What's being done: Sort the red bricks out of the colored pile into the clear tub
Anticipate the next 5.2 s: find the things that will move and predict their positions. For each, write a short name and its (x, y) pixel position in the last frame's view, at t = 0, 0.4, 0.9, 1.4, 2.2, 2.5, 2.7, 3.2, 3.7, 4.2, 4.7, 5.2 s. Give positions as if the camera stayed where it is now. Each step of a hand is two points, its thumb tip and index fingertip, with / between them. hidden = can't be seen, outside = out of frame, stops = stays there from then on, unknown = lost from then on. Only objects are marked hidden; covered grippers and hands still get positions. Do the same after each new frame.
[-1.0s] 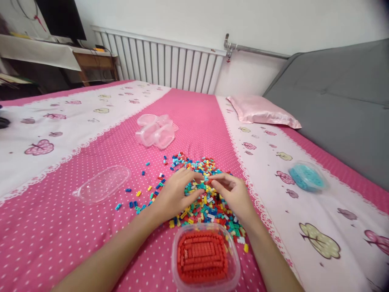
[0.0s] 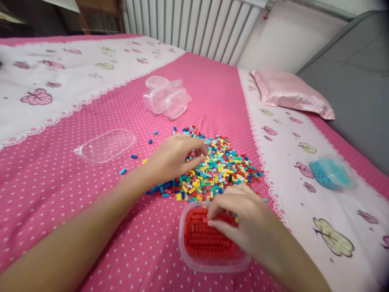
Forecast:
left hand: (205, 158)/(205, 157) (204, 159)/(205, 160) (204, 160)/(205, 162) (204, 160)/(205, 163) (203, 160)/(203, 162) (202, 159)/(203, 161) (188, 144)/(189, 146) (180, 141)/(184, 126) (175, 141)/(183, 136) (180, 139)/(186, 138) (217, 138)/(225, 139) (226, 144)/(224, 136)
right hand: (214, 217)/(215, 222) (211, 217)/(213, 227) (209, 219)/(209, 227) (210, 217)/(210, 228) (211, 218)/(210, 227) (209, 218)/(209, 227) (208, 217)/(209, 226) (225, 180)/(231, 187) (230, 169)/(227, 163) (231, 171)/(229, 159) stops

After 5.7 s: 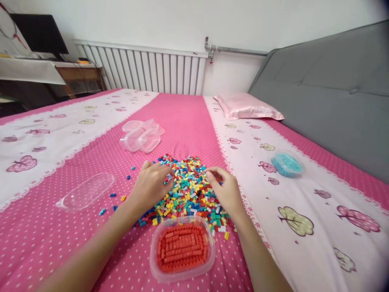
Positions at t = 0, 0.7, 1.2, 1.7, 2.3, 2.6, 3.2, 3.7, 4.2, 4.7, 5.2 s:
small red brick: hidden (185, 204) (184, 239) (182, 241) hidden hidden hidden hidden hidden hidden hidden
small red brick: hidden hidden hidden hidden hidden hidden hidden (183, 198) (185, 197) (185, 198) (191, 235)
left hand: (174, 176)/(175, 177) (179, 191)/(180, 192) (178, 187)/(181, 187) (178, 188)/(181, 187) (178, 189)/(181, 189) (178, 189)/(181, 189) (176, 191)/(185, 197) (185, 200)/(191, 184) (184, 198)/(186, 182) (185, 200)/(187, 183) (182, 192)/(185, 184)
right hand: (206, 173)/(202, 174) (187, 208)/(184, 204) (193, 237)/(187, 241) (191, 232)/(186, 240) (190, 231)/(183, 235) (192, 228)/(184, 238) (191, 196)/(186, 194) (188, 199)/(181, 197) (189, 198)/(182, 196) (190, 200)/(183, 198) (198, 229)/(192, 236)

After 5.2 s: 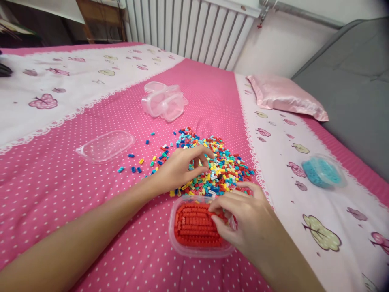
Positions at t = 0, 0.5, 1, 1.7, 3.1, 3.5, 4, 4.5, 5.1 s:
left hand: (206, 168)/(213, 161) (206, 168)/(213, 162) (206, 169)/(213, 163) (207, 169)/(214, 164) (207, 169)/(213, 164) (207, 169)/(213, 164) (200, 161)/(206, 156) (205, 174)/(204, 172) (204, 171)/(202, 175)
right hand: (220, 210)/(213, 215) (219, 212)/(214, 217) (218, 211)/(212, 217) (217, 210)/(213, 217) (218, 209)/(215, 218) (217, 207)/(215, 218) (217, 206)/(215, 216) (243, 167)/(239, 166) (264, 170)/(253, 163)

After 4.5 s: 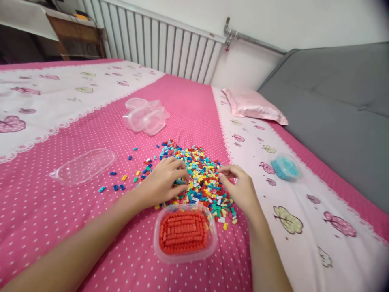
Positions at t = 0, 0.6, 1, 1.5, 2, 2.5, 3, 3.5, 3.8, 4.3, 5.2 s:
small red brick: hidden hidden hidden (226, 172) (219, 170) (218, 170) (199, 184) (197, 186) (197, 185) hidden hidden
left hand: (188, 185)/(187, 183) (187, 182)/(186, 186) (188, 181)/(187, 184) (188, 182)/(187, 185) (186, 182)/(187, 185) (188, 184)/(187, 187) (197, 188)/(197, 182) (194, 184)/(196, 184) (193, 184)/(196, 183) (199, 213)/(216, 220) (214, 220)/(198, 226)
right hand: (220, 174)/(218, 173) (239, 174)/(230, 169) (228, 180)/(224, 173) (229, 173)/(224, 171) (220, 172)/(219, 171) (220, 169)/(214, 167) (199, 188)/(200, 181) (196, 190)/(196, 184) (197, 189)/(196, 182) (205, 181)/(205, 177) (211, 179)/(211, 177)

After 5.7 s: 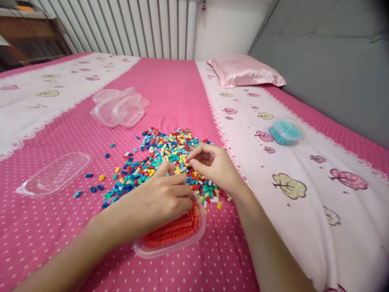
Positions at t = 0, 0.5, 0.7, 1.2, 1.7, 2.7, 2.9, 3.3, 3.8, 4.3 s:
small red brick: (187, 165) (187, 164) (187, 165) (187, 165) (185, 165) (152, 229) (151, 230) (148, 229) (153, 233) (151, 234)
left hand: (194, 206)/(179, 212) (190, 208)/(182, 216) (186, 210)/(187, 214) (182, 205)/(179, 214) (167, 172)/(174, 173) (144, 155)/(151, 155) stops
right hand: (189, 163)/(189, 161) (188, 163)/(189, 161) (188, 164)/(188, 163) (188, 164)/(187, 163) (187, 167)/(186, 164) (157, 230)/(145, 227) (156, 231)/(143, 229) (153, 229)/(141, 227) (159, 231)/(148, 239) (158, 232)/(147, 242)

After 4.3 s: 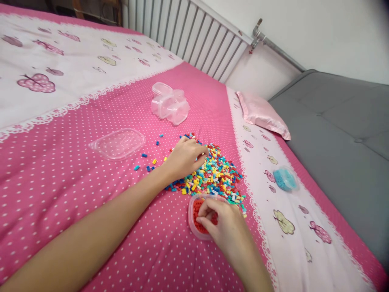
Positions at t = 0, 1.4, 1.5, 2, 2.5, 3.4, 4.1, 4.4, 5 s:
small red brick: hidden hidden hidden hidden hidden hidden (225, 186) (214, 208) (204, 214)
left hand: (206, 156)/(207, 158) (206, 156)/(207, 158) (206, 157)/(207, 158) (205, 156)/(207, 157) (201, 155)/(203, 155) (209, 169)/(207, 170) (205, 165)/(205, 167) stops
right hand: (204, 218)/(201, 222) (204, 219)/(201, 220) (202, 219)/(200, 219) (201, 216)/(199, 221) (223, 184)/(222, 185) (210, 182)/(210, 182) (224, 188)/(220, 184) (217, 210)/(208, 203) (212, 219)/(197, 201)

